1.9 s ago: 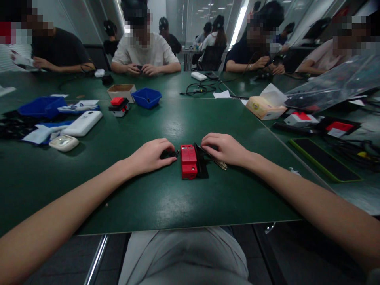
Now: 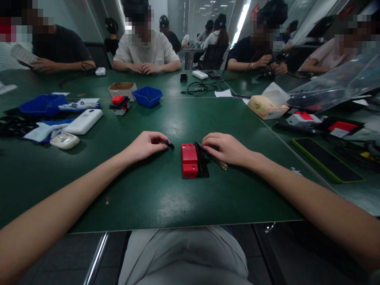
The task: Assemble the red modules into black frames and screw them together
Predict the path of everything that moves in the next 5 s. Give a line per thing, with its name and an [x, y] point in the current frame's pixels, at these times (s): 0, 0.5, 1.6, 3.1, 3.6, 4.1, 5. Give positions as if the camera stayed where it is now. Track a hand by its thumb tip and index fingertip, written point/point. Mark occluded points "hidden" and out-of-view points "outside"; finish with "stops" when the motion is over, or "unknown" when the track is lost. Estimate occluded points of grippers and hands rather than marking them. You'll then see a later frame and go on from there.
red module: [189, 161] [189, 161] [190, 160] [195, 169] stops
left hand: [171, 148]/[170, 145] [167, 146]/[168, 145] [189, 164]/[189, 148] [195, 185]/[201, 163] [195, 187]/[200, 165] [194, 196]/[202, 161] [195, 196]/[203, 160]

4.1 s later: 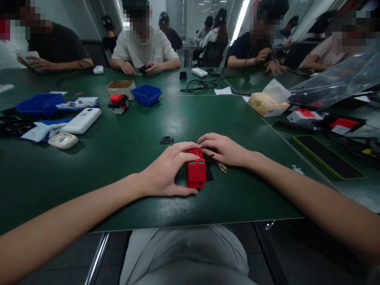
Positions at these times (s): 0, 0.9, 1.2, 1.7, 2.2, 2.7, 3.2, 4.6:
red module: [196, 169] [197, 169] [198, 168] [197, 167] [198, 166] [193, 162] [193, 161] [190, 156]
black plastic frame: [209, 168] [209, 168] [209, 168] [209, 155] [217, 147] [211, 142] [207, 133] [188, 159]
left hand: [195, 195]/[202, 160] [195, 195]/[204, 159] [195, 195]/[204, 159] [196, 195]/[204, 157] [196, 194]/[204, 156] [196, 185]/[199, 149] [196, 182]/[196, 149] [195, 184]/[193, 140]
right hand: [203, 151]/[198, 152] [203, 151]/[197, 151] [203, 151]/[197, 151] [206, 140]/[206, 140] [209, 130]/[206, 132] [212, 122]/[209, 129] [216, 135]/[213, 127] [195, 178]/[187, 167]

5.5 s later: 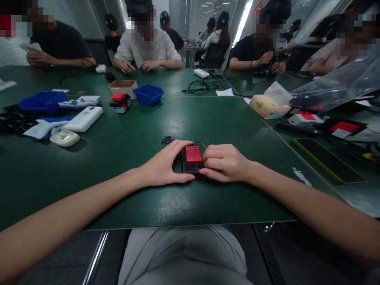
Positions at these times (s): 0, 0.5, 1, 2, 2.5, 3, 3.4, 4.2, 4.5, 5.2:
red module: [193, 157] [195, 157] [192, 156] [192, 156] [190, 153] [192, 148] stops
black plastic frame: [192, 160] [193, 157] [191, 153] [192, 152] [192, 150] [189, 147] [186, 148] [183, 148] stops
left hand: [194, 181]/[195, 146] [194, 183]/[198, 146] [189, 172]/[197, 146] [191, 171]/[196, 147] [184, 164]/[191, 146] [180, 157]/[185, 144] [177, 154]/[184, 142] [174, 149]/[182, 143] [173, 149]/[182, 143] [171, 149]/[183, 140]
right hand: [199, 171]/[207, 173] [200, 172]/[210, 170] [196, 167]/[197, 144] [201, 153]/[196, 136] [203, 145]/[198, 136] [201, 148]/[196, 136] [199, 157]/[194, 142] [196, 157]/[195, 149] [204, 149]/[198, 149] [170, 143]/[170, 140]

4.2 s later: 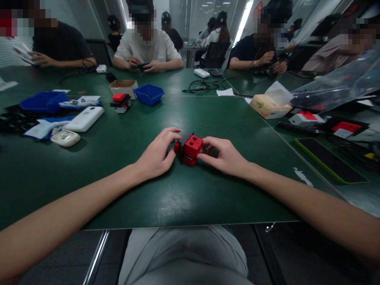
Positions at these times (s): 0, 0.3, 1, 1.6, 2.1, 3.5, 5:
small black clamp with screws: hidden hidden hidden [211, 133] [200, 162] [194, 161] [194, 157]
left hand: [174, 149]/[183, 143] [173, 148]/[182, 142] [172, 149]/[184, 140] [178, 158]/[185, 140] [188, 167]/[184, 138] [191, 168]/[183, 136] [192, 166]/[183, 136]
right hand: [197, 157]/[196, 149] [204, 149]/[198, 148] [170, 143]/[171, 140] [213, 137]/[204, 134] [206, 166]/[199, 166] [199, 161]/[201, 157] [201, 154]/[197, 152]

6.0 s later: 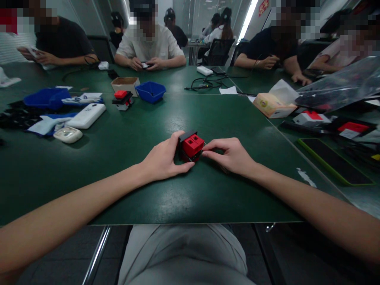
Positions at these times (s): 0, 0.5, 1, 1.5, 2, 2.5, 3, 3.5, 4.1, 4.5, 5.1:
red module: [192, 146] [189, 144] [186, 142] [177, 137] [178, 139] [178, 139] [179, 140] [180, 141] stops
black plastic frame: [183, 142] [182, 138] [178, 135] [167, 134] [168, 136] [168, 136] [169, 136] stops
small black clamp with screws: [195, 156] [193, 152] [190, 149] [181, 137] [183, 138] [183, 139] [185, 140] [185, 142] [186, 144] stops
small screwdriver: hidden hidden hidden [206, 151] [214, 144] [213, 144] [215, 144] [217, 148] [215, 155] stops
left hand: [193, 165]/[185, 135] [194, 156]/[187, 133] [191, 153]/[185, 131] [181, 136]/[176, 128] [184, 138]/[177, 131] [185, 140]/[178, 130] [186, 141]/[179, 131] [187, 144]/[180, 130] stops
right hand: [202, 154]/[201, 154] [199, 152]/[199, 153] [200, 155]/[199, 149] [207, 158]/[203, 153] [224, 153]/[214, 152] [225, 153]/[215, 154] [226, 154]/[216, 153] [221, 161]/[212, 151] [219, 163]/[208, 162] [220, 163]/[209, 161] [221, 163]/[212, 155]

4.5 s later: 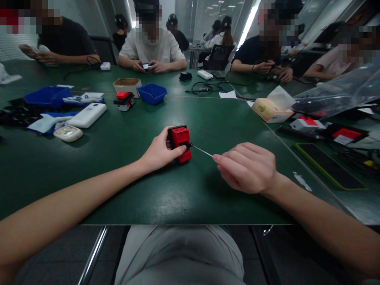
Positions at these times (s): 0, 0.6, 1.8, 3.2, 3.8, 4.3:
small screwdriver: [215, 158] [217, 157] [214, 155] [207, 163] [200, 168] [201, 168]
right hand: [219, 165]/[209, 162] [220, 164]/[212, 157] [216, 163]/[212, 159] [209, 172]/[207, 172] [203, 180]/[197, 180] [204, 181]/[203, 176]

